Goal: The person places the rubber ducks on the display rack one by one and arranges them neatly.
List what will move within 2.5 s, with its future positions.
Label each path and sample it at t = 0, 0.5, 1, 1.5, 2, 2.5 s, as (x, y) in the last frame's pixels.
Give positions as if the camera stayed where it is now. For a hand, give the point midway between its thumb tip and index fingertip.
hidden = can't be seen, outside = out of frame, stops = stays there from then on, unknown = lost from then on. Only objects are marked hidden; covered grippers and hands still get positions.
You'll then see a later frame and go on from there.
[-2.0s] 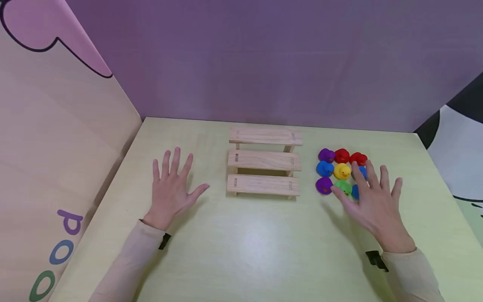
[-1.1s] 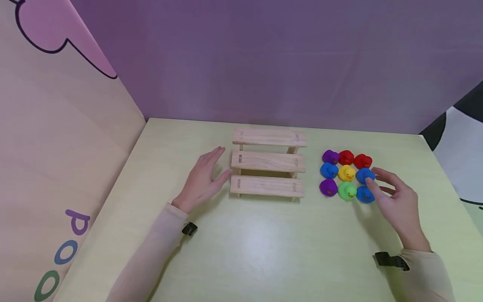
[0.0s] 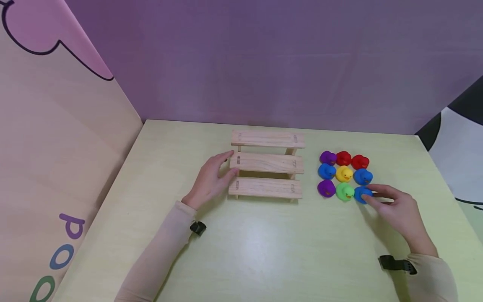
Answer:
blue rubber duck: (362, 195) (362, 195) (363, 193) (365, 184) (359, 177) (346, 169)
right hand: (369, 189) (368, 190) (371, 188) (372, 181) (368, 174) (356, 166)

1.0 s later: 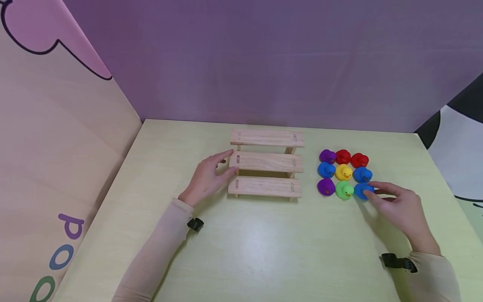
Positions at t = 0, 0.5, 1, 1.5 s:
blue rubber duck: (363, 191) (364, 182) (359, 176) (346, 167)
right hand: (370, 187) (372, 179) (368, 173) (356, 164)

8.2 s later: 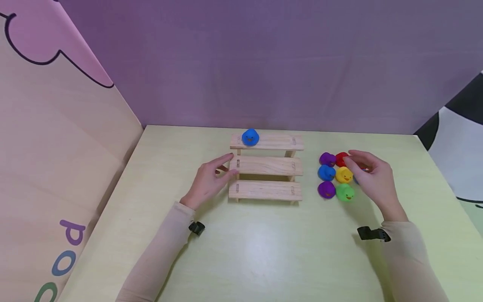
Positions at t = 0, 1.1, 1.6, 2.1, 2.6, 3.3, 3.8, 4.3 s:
blue rubber duck: hidden (362, 177) (362, 177) (362, 177) (362, 173) (356, 163) (345, 157) (334, 152)
right hand: (353, 156) (369, 172) (368, 173) (369, 172) (369, 169) (364, 160) (354, 153) (343, 147)

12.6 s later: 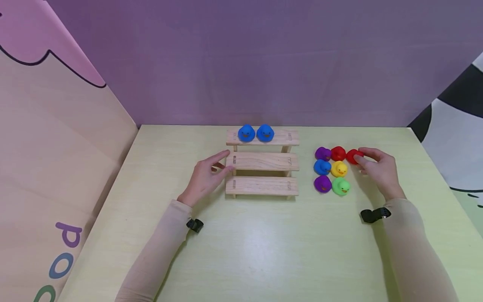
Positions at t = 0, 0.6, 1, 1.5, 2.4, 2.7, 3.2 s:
red rubber duck: (354, 156) (355, 156) (356, 154) (353, 149) (342, 146) (339, 144) (329, 142)
right hand: (361, 151) (363, 151) (365, 149) (361, 144) (351, 140) (348, 139) (338, 137)

